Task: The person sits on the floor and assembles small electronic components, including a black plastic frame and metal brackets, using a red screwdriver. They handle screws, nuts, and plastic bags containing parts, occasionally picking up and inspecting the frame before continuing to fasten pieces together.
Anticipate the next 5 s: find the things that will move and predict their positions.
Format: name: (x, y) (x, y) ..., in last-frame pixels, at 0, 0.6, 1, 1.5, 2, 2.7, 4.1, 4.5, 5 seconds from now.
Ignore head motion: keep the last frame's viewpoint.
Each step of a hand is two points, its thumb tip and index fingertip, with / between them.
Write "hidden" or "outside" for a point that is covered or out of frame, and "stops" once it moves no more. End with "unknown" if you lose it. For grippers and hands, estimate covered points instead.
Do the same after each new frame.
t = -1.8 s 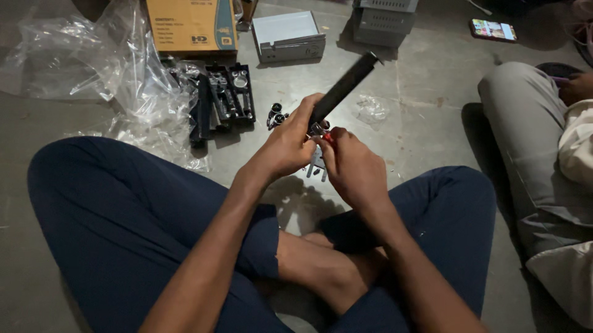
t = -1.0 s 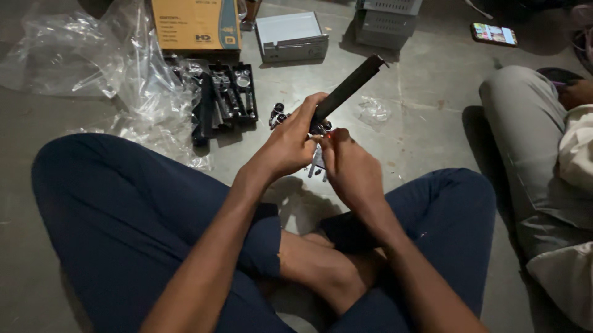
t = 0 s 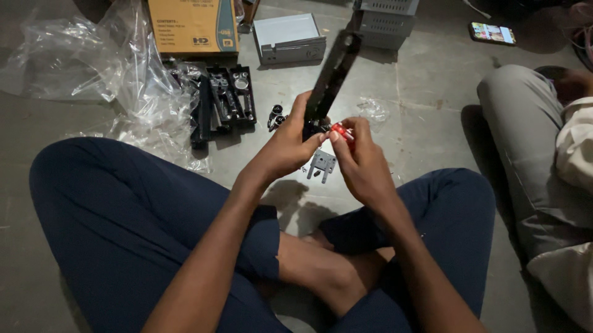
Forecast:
black plastic frame: (331, 81) (326, 79) (335, 84) (337, 87) (337, 89) (342, 91) (353, 95) (319, 79) (321, 85)
red stubby screwdriver: (341, 133) (340, 133) (331, 134) (326, 141) (326, 143) (324, 144) (338, 144) (349, 147) (354, 146)
left hand: (326, 136)/(319, 94) (327, 133)/(319, 93) (320, 137)/(320, 96) (313, 137)/(318, 94) (303, 139)/(319, 92) (308, 140)/(323, 97) (308, 142)/(332, 98) (324, 134)/(316, 94) (309, 117)/(318, 94)
right hand: (335, 135)/(345, 129) (332, 135)/(342, 126) (326, 142)/(341, 133) (333, 130)/(326, 146) (332, 134)/(315, 152) (334, 130)/(324, 153) (343, 127)/(331, 151) (358, 127)/(340, 142) (352, 132)/(350, 128)

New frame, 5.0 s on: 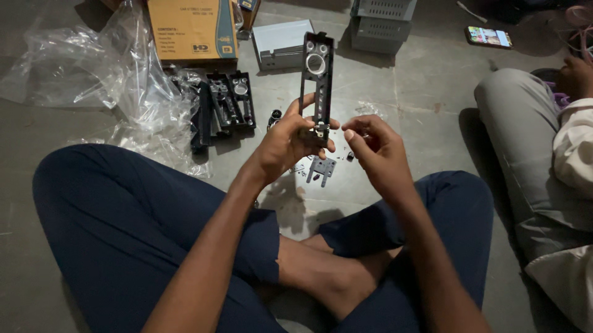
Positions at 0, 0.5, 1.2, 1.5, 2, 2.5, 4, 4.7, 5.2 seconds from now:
black plastic frame: (317, 88) (323, 88) (327, 86) (327, 85) (317, 81) (286, 72) (301, 70) (307, 71) (306, 72)
red stubby screwdriver: (350, 147) (356, 146) (361, 145) (362, 147) hidden hidden (344, 172) stops
left hand: (306, 119)/(315, 97) (315, 123)/(323, 101) (317, 125)/(321, 101) (317, 124)/(325, 100) (307, 119)/(312, 91) (288, 105)/(291, 81) (310, 109)/(305, 85) (317, 112)/(314, 89) (317, 114)/(314, 91)
right hand: (348, 134)/(347, 130) (333, 139)/(330, 125) (340, 141)/(336, 124) (339, 141)/(336, 125) (359, 136)/(362, 127) (337, 169)/(342, 156) (333, 131)/(332, 126) stops

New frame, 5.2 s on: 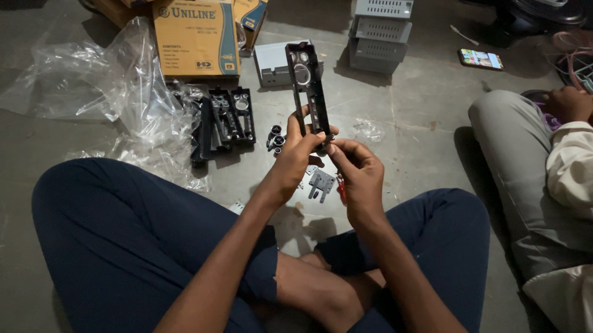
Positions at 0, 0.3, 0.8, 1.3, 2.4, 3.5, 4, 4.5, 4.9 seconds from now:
black plastic frame: (309, 94) (310, 93) (326, 100) (313, 102) (300, 108) (300, 105) (299, 104) (305, 104) (317, 103)
red stubby screwdriver: (342, 191) (342, 191) (342, 191) (342, 191) (342, 191) (353, 150) (345, 153) (342, 156) (336, 166)
left hand: (318, 134)/(315, 112) (320, 138)/(316, 115) (322, 148)/(323, 120) (321, 153)/(320, 124) (317, 152)/(310, 123) (324, 153)/(304, 120) (323, 154)/(304, 119) (322, 154)/(305, 120) (319, 156)/(310, 121)
right hand: (332, 148)/(330, 143) (331, 151)/(330, 149) (338, 157)/(337, 163) (333, 156)/(335, 156) (347, 160)/(353, 152) (350, 155)/(351, 141) (339, 159)/(340, 145) (335, 161)/(335, 148) (347, 147)/(338, 176)

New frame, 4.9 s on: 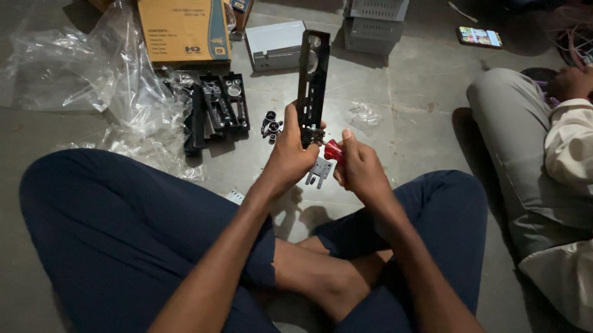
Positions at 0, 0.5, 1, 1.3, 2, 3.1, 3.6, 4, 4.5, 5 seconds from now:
black plastic frame: (312, 85) (322, 88) (325, 89) (319, 85) (320, 87) (328, 95) (323, 94) (320, 91) (328, 100) (317, 93)
red stubby screwdriver: (334, 151) (330, 151) (325, 156) (329, 150) (320, 151) (321, 158) (314, 154) (324, 150) (313, 162) (311, 150)
left hand: (316, 141)/(306, 105) (310, 144)/(310, 99) (308, 144)/(312, 99) (305, 141)/(307, 98) (303, 143)/(308, 100) (309, 145)/(312, 107) (306, 147)/(311, 107) (313, 148)/(310, 107) (319, 131)/(308, 120) (308, 128)/(299, 116)
right hand: (344, 131)/(336, 162) (326, 140)/(326, 152) (326, 140)/(319, 163) (319, 152)/(328, 148) (312, 155)/(324, 148) (325, 141)/(318, 165) (322, 141)/(310, 162) (316, 151)/(320, 147) (319, 145)/(315, 170) (308, 158)/(319, 152)

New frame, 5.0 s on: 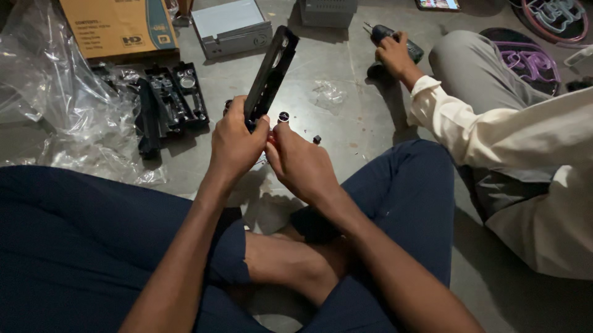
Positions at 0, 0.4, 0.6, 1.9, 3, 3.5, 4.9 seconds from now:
black plastic frame: (270, 78) (276, 79) (270, 72) (274, 82) (271, 78) (283, 82) (282, 80)
red stubby screwdriver: (271, 139) (271, 148) (276, 141) (274, 142) (275, 151) (276, 145) (275, 140)
left hand: (264, 117)/(254, 104) (265, 118)/(258, 104) (264, 116)/(257, 103) (246, 98)/(265, 116) (245, 96)/(265, 113) (251, 99)/(266, 117) (249, 99)/(265, 115)
right hand: (268, 148)/(280, 141) (275, 133)/(271, 152) (269, 142)/(273, 146) (264, 145)/(280, 148) (271, 139)/(276, 151) (280, 132)/(270, 154) (261, 142)/(270, 145)

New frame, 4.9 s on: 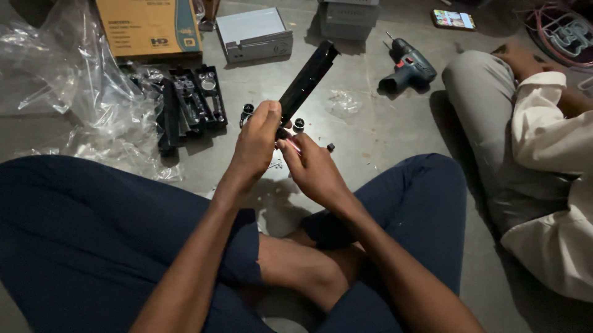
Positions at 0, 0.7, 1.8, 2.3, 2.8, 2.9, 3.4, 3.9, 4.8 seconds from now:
black plastic frame: (305, 86) (308, 88) (291, 77) (295, 82) (297, 90) (298, 92) (301, 95) (305, 98) (309, 97)
red stubby screwdriver: (294, 144) (290, 146) (307, 131) (305, 135) (290, 138) (293, 138) (297, 144) (299, 150) (294, 151)
left hand: (273, 103)/(285, 119) (275, 104)/(286, 120) (293, 131)/(282, 105) (292, 135)/(284, 108) (279, 128)/(284, 117) (278, 129)/(284, 117) (284, 129)/(284, 116) (286, 132)/(286, 119) (281, 129)/(287, 120)
right hand: (280, 145)/(288, 148) (291, 137)/(289, 160) (300, 138)/(304, 118) (303, 143)/(301, 119) (290, 148)/(297, 133) (290, 147)/(296, 133) (293, 134)/(288, 148) (303, 131)/(286, 149) (298, 129)/(291, 158)

